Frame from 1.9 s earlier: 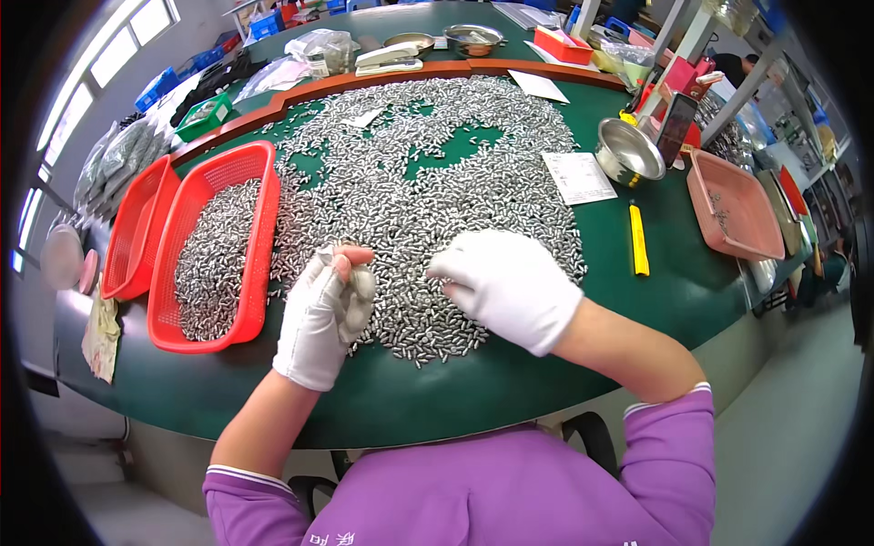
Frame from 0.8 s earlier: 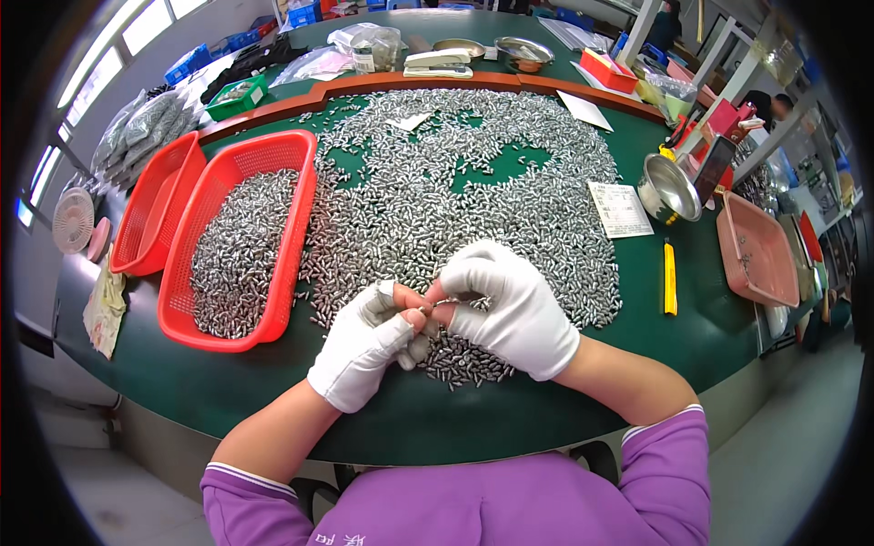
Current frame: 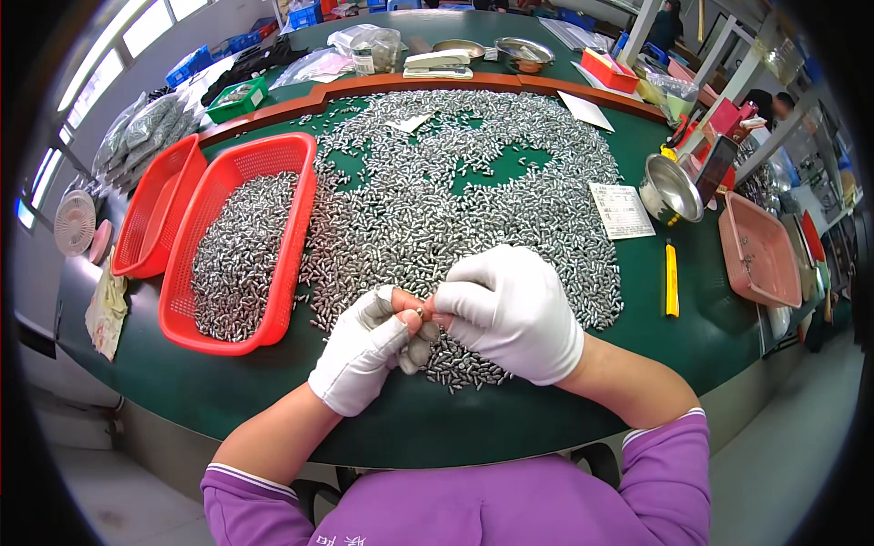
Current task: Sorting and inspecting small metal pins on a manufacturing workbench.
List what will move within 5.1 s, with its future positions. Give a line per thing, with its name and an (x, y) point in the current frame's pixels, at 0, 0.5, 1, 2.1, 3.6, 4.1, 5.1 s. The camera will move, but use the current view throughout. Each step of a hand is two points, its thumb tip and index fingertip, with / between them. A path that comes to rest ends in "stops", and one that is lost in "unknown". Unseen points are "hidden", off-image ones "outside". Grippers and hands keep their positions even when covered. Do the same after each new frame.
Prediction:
left hand: (413, 312)/(419, 311) (411, 310)/(412, 309) (427, 325)/(433, 315) (418, 315)/(434, 322) (404, 323)/(412, 319) (420, 320)/(420, 313) (423, 326)/(420, 318)
right hand: (444, 316)/(444, 305) (487, 292)/(490, 281) (454, 304)/(457, 293) (455, 302)/(456, 287) (427, 344)/(432, 325) (427, 326)/(419, 312) (448, 323)/(448, 311)

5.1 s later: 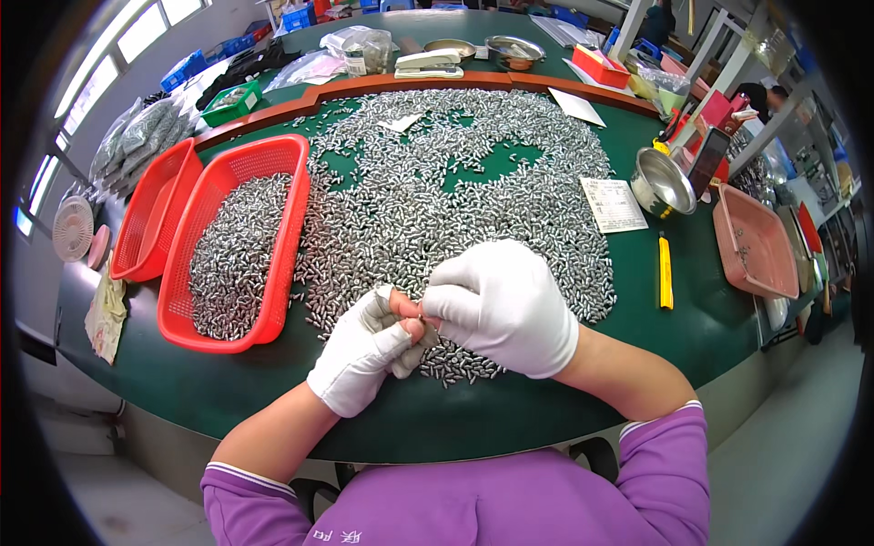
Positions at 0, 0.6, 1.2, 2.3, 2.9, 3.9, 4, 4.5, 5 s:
left hand: (414, 321)/(411, 314) (417, 321)/(411, 313) (404, 310)/(404, 303) (409, 311)/(415, 312) (404, 305)/(415, 309) (407, 304)/(419, 314) (406, 307)/(418, 313) (414, 318)/(418, 313) (413, 314)/(421, 306)
right hand: (439, 318)/(438, 305) (500, 211)/(513, 201) (456, 280)/(458, 271) (446, 297)/(441, 274) (447, 286)/(444, 276) (456, 280)/(458, 273) (441, 301)/(436, 286) (436, 320)/(444, 306) (499, 219)/(503, 205)

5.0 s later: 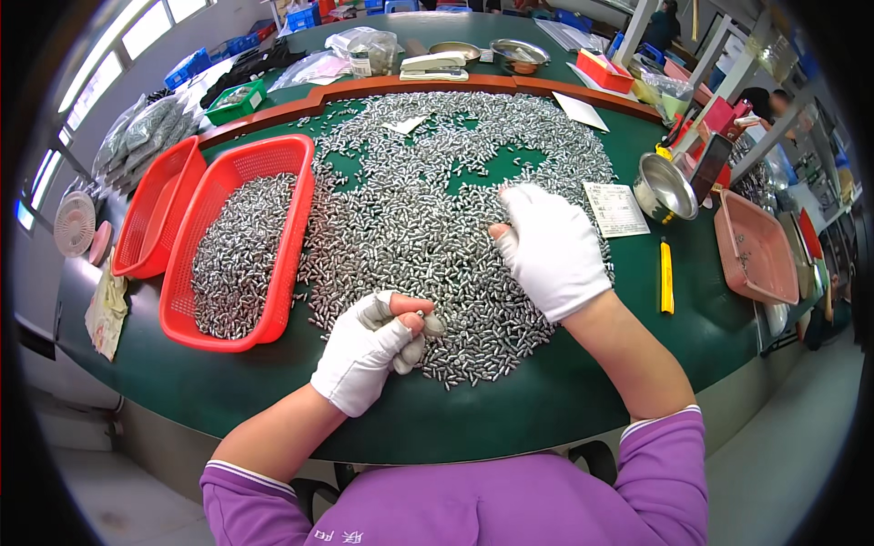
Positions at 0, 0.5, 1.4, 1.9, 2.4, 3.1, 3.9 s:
left hand: (416, 316)/(423, 308) (408, 312)/(413, 307) (403, 311)/(422, 300) (417, 321)/(427, 317) (410, 313)/(418, 314) (396, 297)/(407, 296) (405, 308)/(417, 303)
right hand: (501, 222)/(506, 209) (490, 242)/(500, 237) (475, 285)/(477, 278) (435, 316)/(434, 298) (438, 304)/(430, 281) (469, 280)/(463, 272) (465, 290)/(466, 284)

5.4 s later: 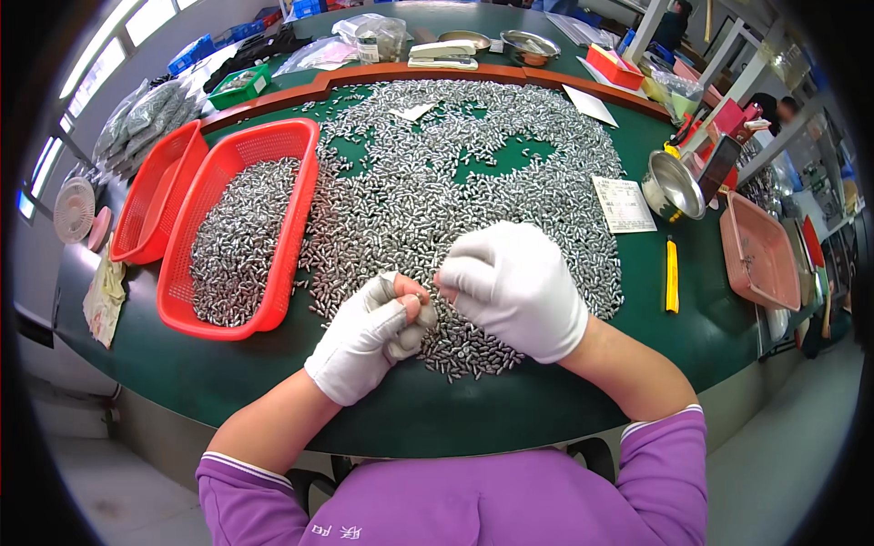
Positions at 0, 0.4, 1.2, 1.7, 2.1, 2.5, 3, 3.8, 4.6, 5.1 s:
left hand: (413, 300)/(414, 297) (402, 300)/(407, 281) (403, 294)/(413, 289) (410, 295)/(420, 292) (425, 304)/(428, 297) (423, 301)/(423, 298) (415, 295)/(417, 298) (415, 305)/(422, 296) (428, 307)/(432, 307) (427, 312)/(432, 302)
right hand: (456, 287)/(453, 279) (452, 297)/(447, 287) (462, 291)/(463, 280) (462, 290)/(466, 283) (452, 293)/(453, 283) (446, 295)/(444, 283) (471, 274)/(467, 256) (459, 284)/(463, 278) (468, 281)/(471, 270) (445, 308)/(444, 292)

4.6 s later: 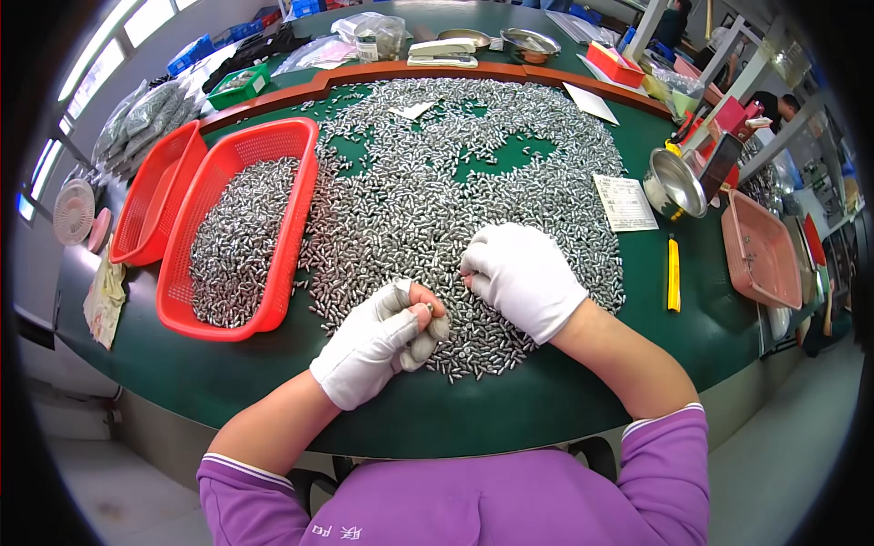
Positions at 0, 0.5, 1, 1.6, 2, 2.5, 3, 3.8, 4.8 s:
yellow utility knife: (673, 274) (673, 274) (673, 274) (673, 274) (673, 274) (673, 274) (676, 269) (680, 264) (406, 399)
small silver metal pin: hidden hidden hidden (434, 310) (434, 311) (427, 307) hidden hidden (361, 390)
left hand: (428, 307)/(432, 307) (427, 312)/(433, 302) (428, 308)/(429, 303) (424, 311)/(422, 306) (427, 311)/(421, 309) (425, 307)/(422, 304) (245, 208)/(242, 206) (347, 392)/(341, 388) (350, 391)/(343, 388)
right hand: (469, 280)/(472, 270) (445, 308)/(445, 291) (460, 280)/(451, 258) (444, 312)/(445, 296) (445, 314)/(457, 302) (461, 272)/(473, 265) (581, 210)/(583, 168) (675, 279)/(686, 257) (430, 426)/(389, 390)

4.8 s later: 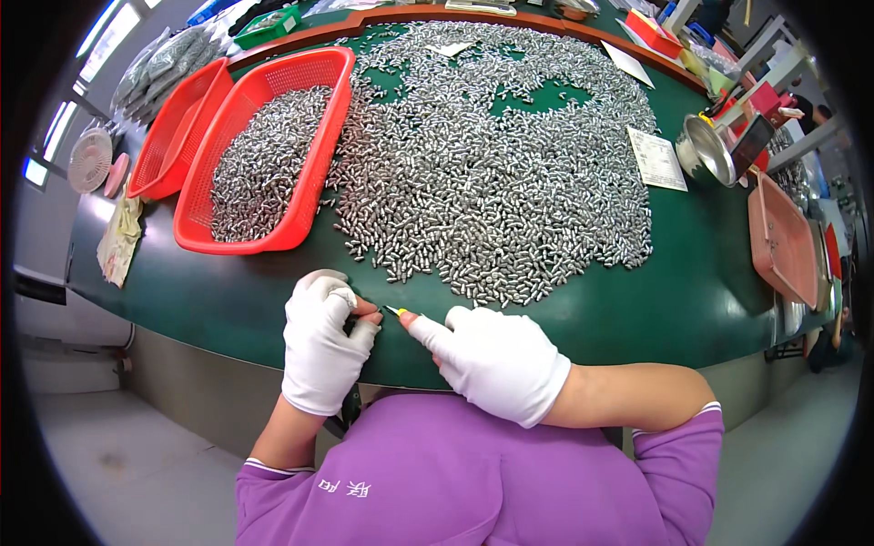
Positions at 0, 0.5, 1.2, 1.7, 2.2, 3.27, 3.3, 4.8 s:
yellow utility knife: (426, 326) (421, 324) (419, 323) (671, 198) (688, 235) stops
small silver metal pin: (380, 315) (381, 313) (380, 314) (363, 292) (468, 237) hidden hidden hidden
left hand: (367, 317)/(361, 312) (367, 319)/(355, 311) (368, 322)/(356, 314) (358, 296)/(351, 292) (464, 234)/(468, 224) (475, 247)/(475, 249) (472, 245)/(473, 249) (456, 233)/(472, 232)
right hand: (447, 358)/(409, 316) (444, 360)/(411, 319) (443, 348)/(417, 325) (662, 220)/(670, 170) (558, 233)/(559, 201) (504, 235)/(503, 207) (512, 223)/(511, 194) (532, 210)/(535, 200)

